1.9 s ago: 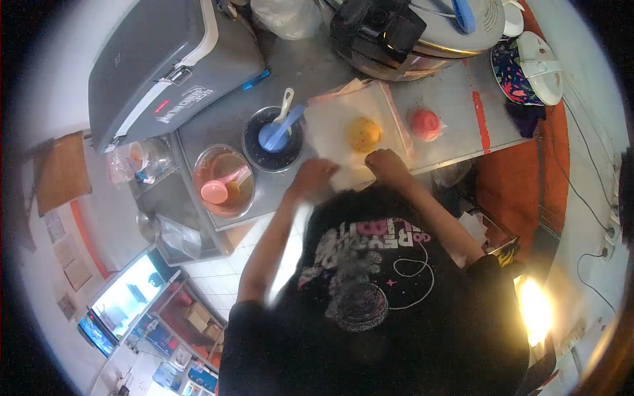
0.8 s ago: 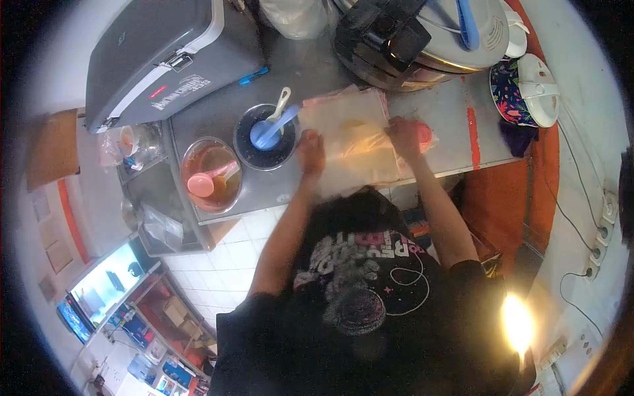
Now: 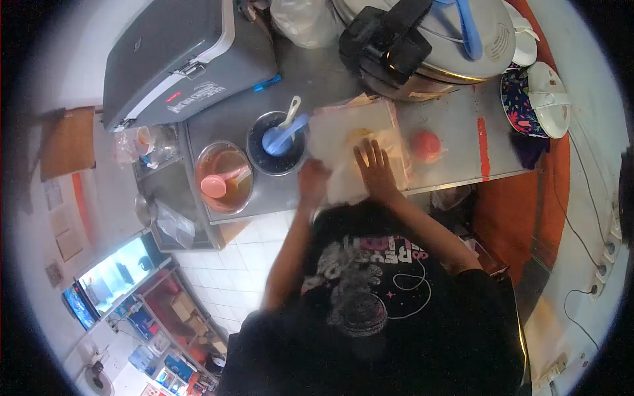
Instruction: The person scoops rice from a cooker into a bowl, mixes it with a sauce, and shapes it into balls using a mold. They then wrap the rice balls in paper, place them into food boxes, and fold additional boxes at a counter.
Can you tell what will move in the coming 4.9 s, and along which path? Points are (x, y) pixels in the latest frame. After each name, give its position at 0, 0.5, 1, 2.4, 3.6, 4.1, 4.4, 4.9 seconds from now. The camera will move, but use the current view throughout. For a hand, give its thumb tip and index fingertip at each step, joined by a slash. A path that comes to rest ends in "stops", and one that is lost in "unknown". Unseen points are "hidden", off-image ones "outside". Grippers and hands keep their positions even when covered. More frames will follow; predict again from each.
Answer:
rice ball in paper wrapper: (361, 142) (361, 142) (361, 142) (367, 161) (364, 163) (364, 157) (363, 173) (359, 170)
wrapping paper sheet: (349, 158) (354, 156) (353, 155) (360, 171) (362, 173) (363, 168) (361, 177) (358, 173)
left hand: (330, 168)/(319, 162) (334, 136)/(329, 121) (358, 126)/(361, 119) (347, 162)/(348, 153) (345, 165)/(346, 155) (349, 152)/(347, 144) (346, 179)/(346, 170) (347, 166)/(348, 156)
right hand: (365, 170)/(359, 148) (367, 167)/(358, 146) (368, 166)/(357, 144) (386, 161)/(382, 153) (383, 159)/(380, 153) (377, 143)/(380, 142) (370, 183)/(355, 164) (369, 178)/(365, 144)

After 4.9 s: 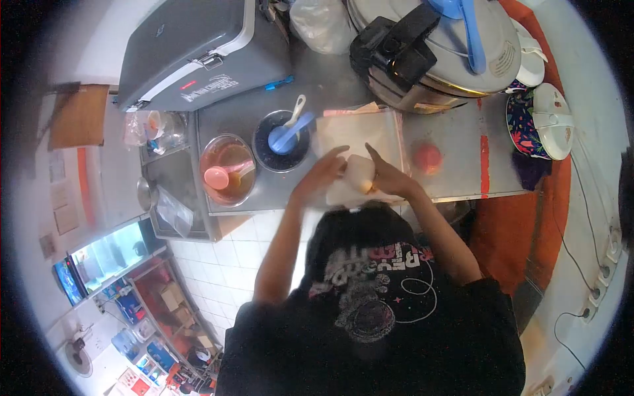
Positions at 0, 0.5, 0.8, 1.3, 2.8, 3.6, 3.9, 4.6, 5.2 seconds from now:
rice ball in paper wrapper: (360, 173) (356, 200) (358, 215) (347, 179) (262, 211) (268, 240) (264, 239) (265, 259) (289, 277)
wrapping paper sheet: (358, 177) (356, 200) (358, 215) hidden hidden hidden hidden hidden hidden
pink rice mold: (427, 157) (427, 157) (427, 157) (426, 158) (358, 154) stops
metal sauce bowl with pink scoop: (227, 170) (227, 170) (227, 170) (227, 170) (227, 170) (227, 170) (224, 164) (221, 141) (214, 147)
left hand: (348, 169)/(350, 159) (366, 211)/(367, 184) (365, 229)/(378, 202) (336, 169)/(344, 161) (211, 209)/(205, 201) (195, 173)/(195, 164) (211, 194)/(215, 181) (262, 188)/(268, 179) (222, 171)/(223, 166)
right hand: (368, 183)/(367, 149) (367, 213)/(360, 176) (366, 221)/(357, 193) (423, 157)/(431, 142) (262, 210)/(264, 197) (272, 247)/(283, 233) (267, 243)/(274, 229) (267, 264)/(276, 249) (293, 286)/(298, 271)

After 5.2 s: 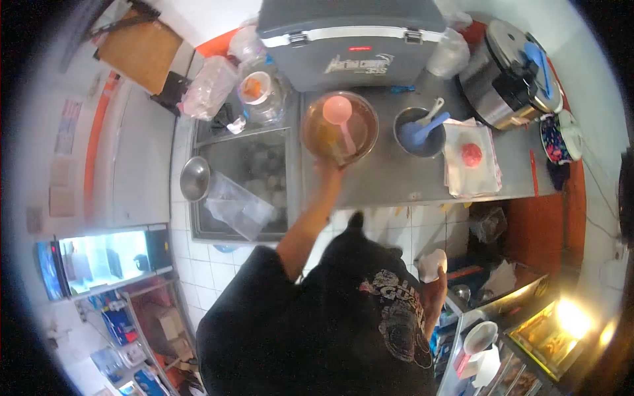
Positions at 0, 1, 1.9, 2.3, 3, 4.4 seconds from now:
rice ball in paper wrapper: (431, 264) (425, 237) (404, 221) (387, 213) (400, 222) (420, 303)
metal sauce bowl with pink scoop: (340, 128) (250, 158) (250, 158) (250, 158) (250, 158) hidden
dark bowl with blue rice paddle: (419, 132) (419, 132) (276, 145) (237, 151) (248, 143) (280, 154)
left hand: (334, 159)/(331, 156) (354, 167)/(352, 164) (270, 172)/(262, 164) (235, 174)/(234, 171) (241, 163)/(236, 162) (325, 173)/(306, 160)
right hand: (443, 268)/(436, 257) (434, 238)/(432, 228) (411, 220)/(409, 211) (394, 209)/(392, 200) (407, 219)/(406, 212) (422, 305)/(428, 296)

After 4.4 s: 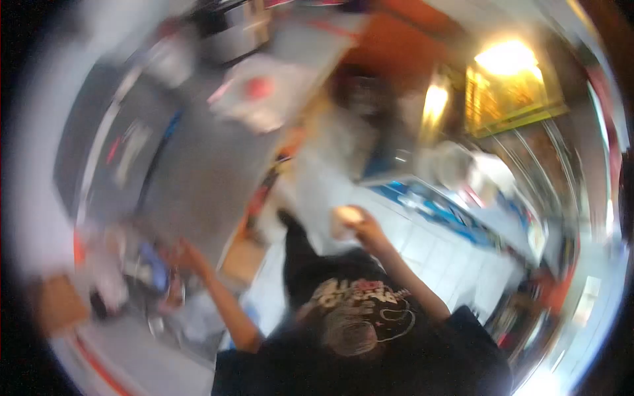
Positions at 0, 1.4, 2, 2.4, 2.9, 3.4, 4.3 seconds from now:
rice ball in paper wrapper: (346, 222) (492, 210) stops
left hand: (182, 239)/(165, 248) (552, 187)/(553, 167) (522, 219)/(520, 213) (451, 247)/(447, 242) (442, 262)/(438, 258) (439, 263)/(437, 260) (523, 214)/(522, 210)
right hand: (346, 223)/(347, 208) (492, 209)/(495, 211) (596, 244)/(595, 242) (593, 242)/(594, 240) (587, 247)/(591, 242) (583, 251)/(586, 246) (583, 249)/(585, 245)

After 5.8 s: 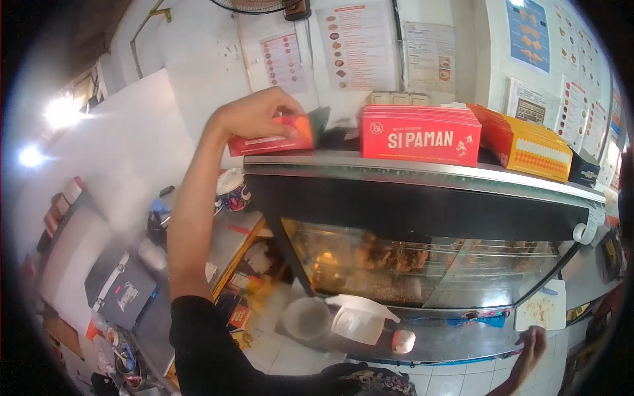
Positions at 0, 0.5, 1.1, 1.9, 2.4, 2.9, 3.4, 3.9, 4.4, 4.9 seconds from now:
stack of flat red-green food boxes: (279, 134) (292, 155) (277, 163) (290, 213) (377, 301) (514, 324) (546, 324) (537, 306) stops
red-green food box with white inside: hidden hidden hidden hidden hidden hidden (516, 335) (524, 359) (538, 347) (535, 351)
left hand: (293, 131)/(301, 122) (305, 215)/(293, 203) (295, 233)/(294, 220) (290, 284)/(290, 264) (394, 331)/(379, 315) unknown
right hand: (531, 330)/(526, 334) (370, 294)/(372, 270) (317, 225)/(329, 193) (332, 294)/(347, 221) (429, 346)/(442, 286) unknown

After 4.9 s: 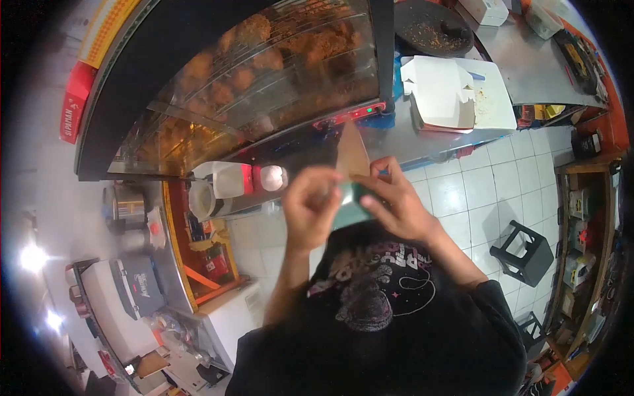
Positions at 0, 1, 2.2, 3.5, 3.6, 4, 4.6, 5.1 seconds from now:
rice ball in paper wrapper: (272, 178) (272, 178) (270, 173) (258, 175) stops
stack of flat red-green food boxes: (439, 94) (439, 94) (439, 94) (439, 94) (439, 94) (439, 86) (443, 85) (451, 80)
red-green food box with white inside: (351, 183) (298, 196) (336, 151) (261, 166) stops
left hand: (337, 192)/(335, 181) (283, 182)/(290, 169) (277, 183)/(268, 167) (287, 172)/(283, 171) (321, 166)/(316, 167) (466, 126)/(466, 118) (472, 120)/(481, 95) (500, 104)/(497, 76)
right hand: (361, 209)/(358, 172) (320, 235)/(305, 203) (348, 170)/(348, 168) (428, 139)/(427, 139) (464, 131)/(466, 132) (471, 129)/(471, 127) (470, 130)/(472, 129) (468, 133)/(471, 118)

